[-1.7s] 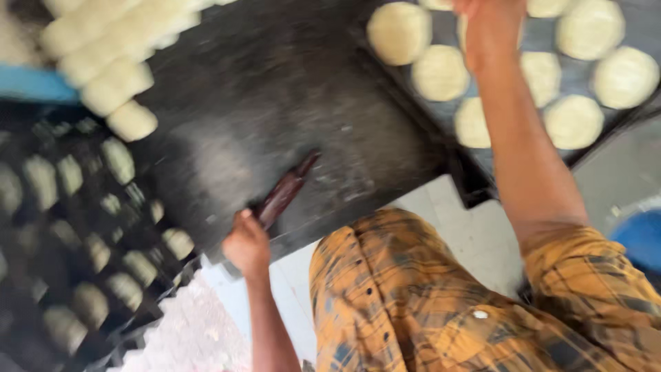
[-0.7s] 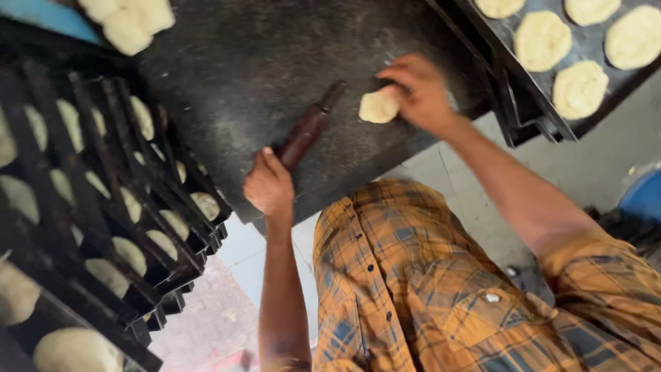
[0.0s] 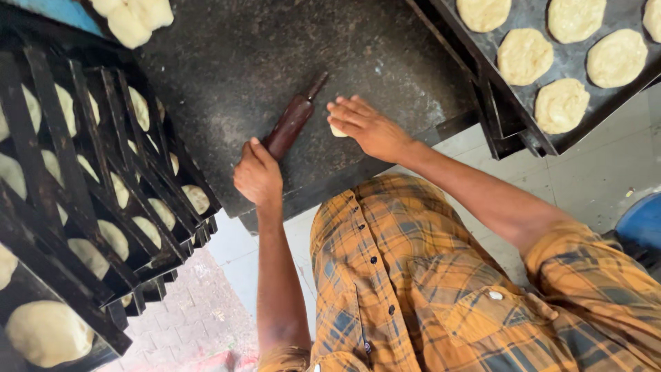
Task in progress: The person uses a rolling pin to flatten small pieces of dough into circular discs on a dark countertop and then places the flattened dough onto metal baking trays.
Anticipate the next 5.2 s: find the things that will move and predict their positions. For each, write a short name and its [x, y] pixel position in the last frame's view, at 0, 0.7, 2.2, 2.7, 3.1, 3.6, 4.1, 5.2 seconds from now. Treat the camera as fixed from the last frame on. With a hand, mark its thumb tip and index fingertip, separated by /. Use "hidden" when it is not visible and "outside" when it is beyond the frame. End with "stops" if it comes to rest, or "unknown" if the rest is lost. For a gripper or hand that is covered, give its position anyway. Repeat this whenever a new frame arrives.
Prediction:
dark wooden rolling pin: [289, 126] [324, 108] [336, 124] [293, 121] [275, 127] [294, 124] [288, 116] [324, 90]
pale dough piece: hidden hidden hidden hidden hidden [378, 84] [366, 100] [339, 98]
left hand: [255, 139]/[255, 145] [283, 85]/[280, 100] [305, 131]/[302, 137] [262, 139]/[265, 148] [253, 146]/[257, 156] [262, 135]/[264, 142] [261, 131]/[263, 140] [290, 90]/[288, 103]
right hand: [353, 133]/[333, 115] [353, 70]/[366, 80] unknown

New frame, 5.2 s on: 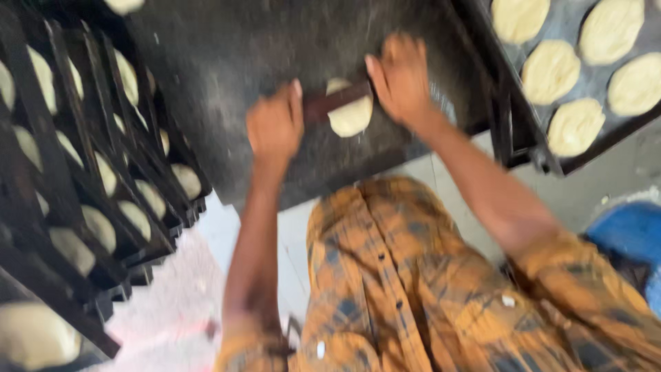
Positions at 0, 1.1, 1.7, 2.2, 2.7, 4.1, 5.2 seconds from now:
dark wooden rolling pin: [335, 100] [334, 157] [331, 144] [322, 152] [286, 162] [294, 144] [370, 147]
pale dough piece: [349, 109] [575, 95] hidden hidden hidden hidden hidden
pale dough piece: [124, 4] [124, 4] [124, 4] [124, 4] [119, 1] [368, 130] [365, 114]
left hand: [301, 98]/[296, 110] [304, 158]/[298, 165] [309, 150]/[306, 155] [287, 163]/[285, 169] [261, 162]/[264, 171] [264, 156]/[264, 162] [338, 152]/[330, 157]
right hand: [368, 74]/[381, 72] [574, 101]/[609, 58] unknown

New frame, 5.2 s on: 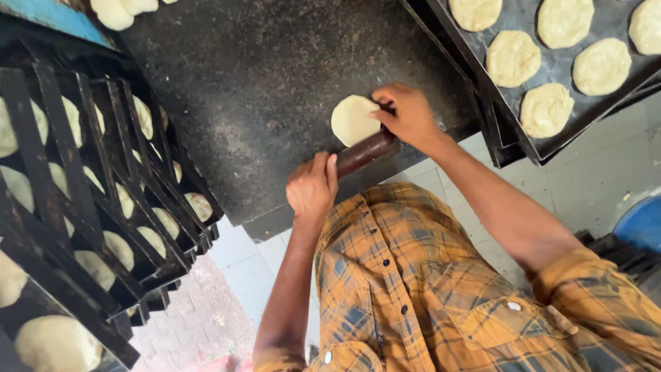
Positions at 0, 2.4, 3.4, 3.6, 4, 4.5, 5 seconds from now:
dark wooden rolling pin: [364, 153] [328, 159] [317, 146] [317, 139] [335, 140] [364, 126] [371, 170]
pale dough piece: hidden outside [393, 132] [396, 126] [383, 120] [383, 120] [396, 114]
left hand: [332, 160]/[325, 165] [292, 170]/[294, 182] [285, 160]/[284, 166] [285, 157]/[285, 164] [301, 146]/[300, 152] [326, 106]/[319, 121] [341, 170]/[336, 175]
right hand: [370, 119]/[379, 108] outside [393, 130]/[373, 118] [378, 168]/[379, 122] [396, 146]/[395, 109] [390, 88]/[405, 96] [387, 119]/[391, 114]

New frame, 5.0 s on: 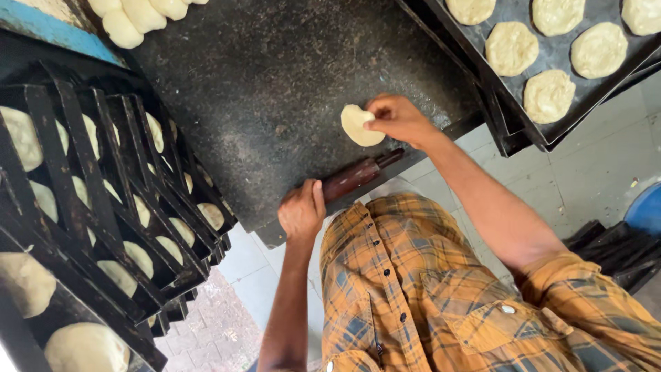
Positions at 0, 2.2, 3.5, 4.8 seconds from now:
dark wooden rolling pin: [349, 180] [310, 175] [297, 160] [356, 172]
pale dough piece: hidden hidden [370, 130] [380, 118]
left hand: [318, 182]/[315, 187] [277, 188]/[277, 193] [268, 172]/[270, 179] [324, 172]/[320, 178]

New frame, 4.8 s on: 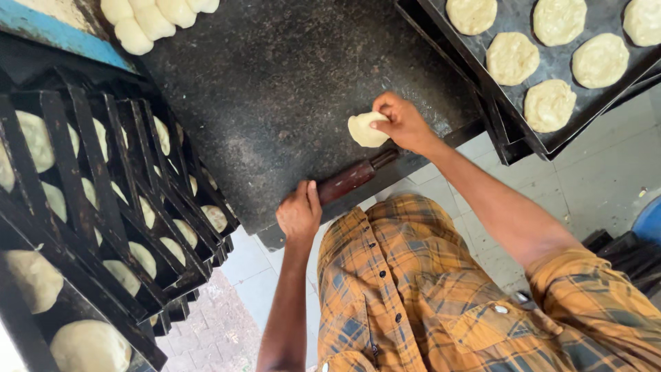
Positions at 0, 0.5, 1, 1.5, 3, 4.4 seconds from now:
dark wooden rolling pin: [345, 182] [341, 180] [335, 174] [340, 170] hidden [279, 191]
metal baking tray of dough discs: [556, 38] [556, 38] [556, 38] [556, 38] [335, 73] hidden
pale dough piece: [369, 129] [596, 17] hidden hidden hidden hidden
left hand: [313, 182]/[310, 187] [310, 182]/[309, 189] [305, 177]/[306, 182] [310, 180]/[309, 186] [304, 207]/[318, 210] [290, 209]/[267, 218]
right hand: [371, 126]/[371, 108] [616, 6]/outside unknown

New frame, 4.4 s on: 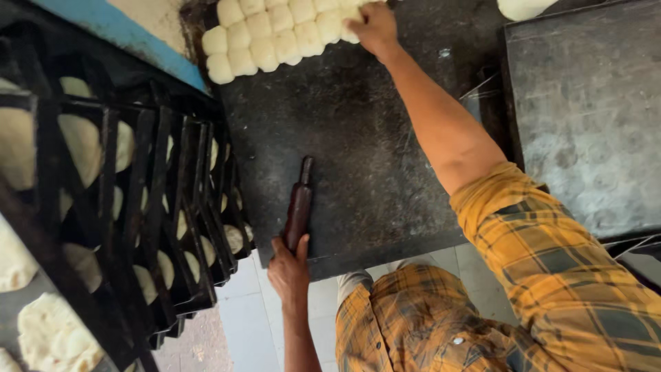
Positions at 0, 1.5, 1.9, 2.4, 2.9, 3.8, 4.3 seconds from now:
dark wooden rolling pin: [299, 215] [306, 192] [359, 196] [377, 201] [371, 234] [375, 206] [349, 210]
pale dough piece: [356, 23] [398, 186] [384, 187] [384, 187] [393, 183] [567, 196] [568, 218]
left hand: [305, 234]/[281, 237] [317, 218]/[289, 220] [333, 205]/[324, 207] [348, 192]/[337, 196] [345, 233]/[336, 232] [349, 198]/[343, 205] [320, 212]/[314, 211]
right hand: [347, 17]/[357, 13] [389, 227]/[389, 184] [409, 205]/[414, 177] [404, 176]/[412, 180] [393, 186]/[396, 178] [576, 209]/[581, 195] unknown

